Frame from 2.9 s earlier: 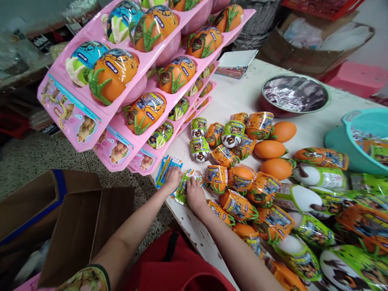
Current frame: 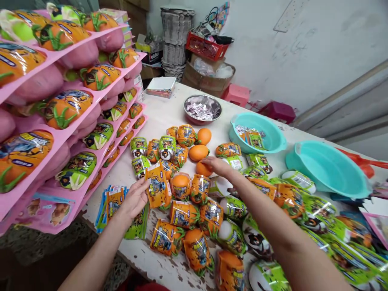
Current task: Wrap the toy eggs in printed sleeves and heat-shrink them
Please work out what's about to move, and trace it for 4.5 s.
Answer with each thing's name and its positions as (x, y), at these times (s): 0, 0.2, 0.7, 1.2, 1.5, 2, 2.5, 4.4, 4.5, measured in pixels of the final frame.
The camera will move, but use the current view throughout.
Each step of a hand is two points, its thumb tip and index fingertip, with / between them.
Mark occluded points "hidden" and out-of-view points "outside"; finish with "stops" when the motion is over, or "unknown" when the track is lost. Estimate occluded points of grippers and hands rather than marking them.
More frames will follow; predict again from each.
orange toy egg: (204, 169) (204, 168) (205, 167) (182, 224) (173, 230) (163, 274) (166, 290) (211, 166) (211, 166)
orange printed sleeve: (156, 186) (153, 187) (155, 184) (171, 202) (170, 206) (164, 242) (170, 268) (210, 164) (210, 164)
orange printed sleeve: (115, 203) (115, 203) (115, 203) (115, 203) (115, 203) (115, 203) (115, 203) (105, 208) (109, 209)
left hand: (150, 179)/(151, 176) (147, 183)/(148, 179) (149, 181)/(151, 176) (171, 203)/(175, 202) (159, 203)/(159, 190) (154, 286)/(166, 259) outside/(169, 279) (105, 203)/(104, 202) (107, 205)/(108, 204)
right hand: (209, 168)/(200, 162) (211, 172)/(203, 162) (201, 176)/(201, 163) (186, 247)/(177, 206) (173, 258)/(169, 218) outside/(162, 256) outside/(165, 281) (192, 180)/(199, 171) (174, 195)/(181, 182)

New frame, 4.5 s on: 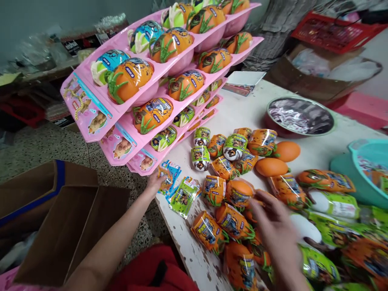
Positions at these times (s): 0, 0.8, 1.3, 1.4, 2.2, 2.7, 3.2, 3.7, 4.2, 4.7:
orange toy egg: (271, 167) (271, 167) (271, 167) (271, 167) (271, 167) (267, 165) (336, 182) (233, 230) (217, 246) (212, 272)
orange printed sleeve: (166, 178) (205, 199) (224, 196) (227, 200) (231, 198) (212, 181) (199, 180) (215, 202) (218, 226) (217, 251)
left hand: (167, 174)/(166, 173) (207, 189)/(200, 196) (221, 189)/(221, 192) (222, 193)/(220, 195) (230, 193)/(233, 191) (210, 175)/(212, 169) (200, 174)/(200, 171) (219, 194)/(224, 191) (228, 215)/(228, 209) (214, 279)/(221, 246)
right hand: (250, 198)/(256, 189) (216, 201)/(221, 210) (233, 203)/(236, 202) (233, 203)/(235, 200) (230, 196)/(232, 197) (273, 171)/(269, 157) (324, 185)/(347, 174) (249, 239)/(232, 219) (232, 248)/(216, 226) (233, 286)/(218, 244)

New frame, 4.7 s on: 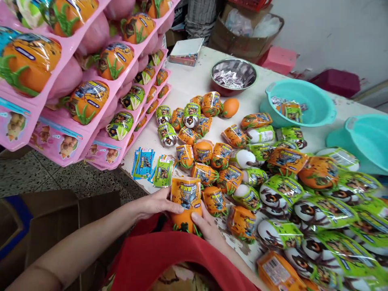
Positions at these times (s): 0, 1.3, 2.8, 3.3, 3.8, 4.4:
orange toy egg: (187, 210) hidden (219, 133) stops
orange printed sleeve: (186, 195) hidden (219, 130) stops
orange printed sleeve: hidden hidden hidden hidden (166, 161) (148, 164)
left hand: (185, 211)/(190, 191) (137, 158)/(136, 159) (166, 158)/(165, 156) (167, 159)/(165, 157) (166, 157)/(164, 156) (139, 156)/(142, 157)

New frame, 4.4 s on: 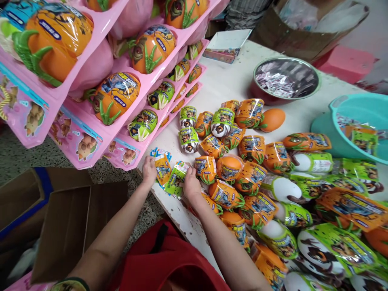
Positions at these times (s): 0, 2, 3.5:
orange toy egg: (272, 120) (310, 150) (246, 255)
orange printed sleeve: (162, 168) (211, 161) (241, 223)
left hand: (155, 158)/(158, 159) (212, 157)/(210, 153) (264, 263)/(258, 236)
right hand: (185, 183)/(186, 171) (344, 143)/(305, 139) (274, 279)/(252, 230)

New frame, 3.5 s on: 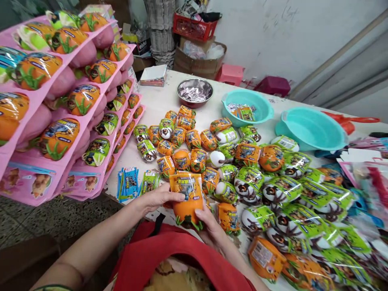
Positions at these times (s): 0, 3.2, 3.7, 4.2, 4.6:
orange toy egg: (187, 205) (208, 142) stops
orange printed sleeve: (186, 190) (208, 141) stops
stack of blue printed sleeves: (127, 184) (154, 184) (149, 187) (166, 178) (216, 159)
left hand: (186, 199)/(191, 190) (151, 184)/(148, 183) (145, 180)/(144, 179) (165, 167)/(165, 162) (233, 147)/(231, 144)
right hand: (197, 207)/(191, 190) (153, 179)/(149, 184) unknown

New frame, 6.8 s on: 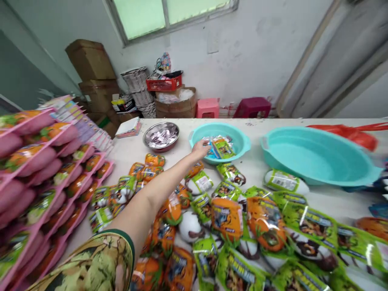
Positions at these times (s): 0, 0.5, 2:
left hand: (211, 145)/(210, 143) (75, 289)/(80, 272) outside

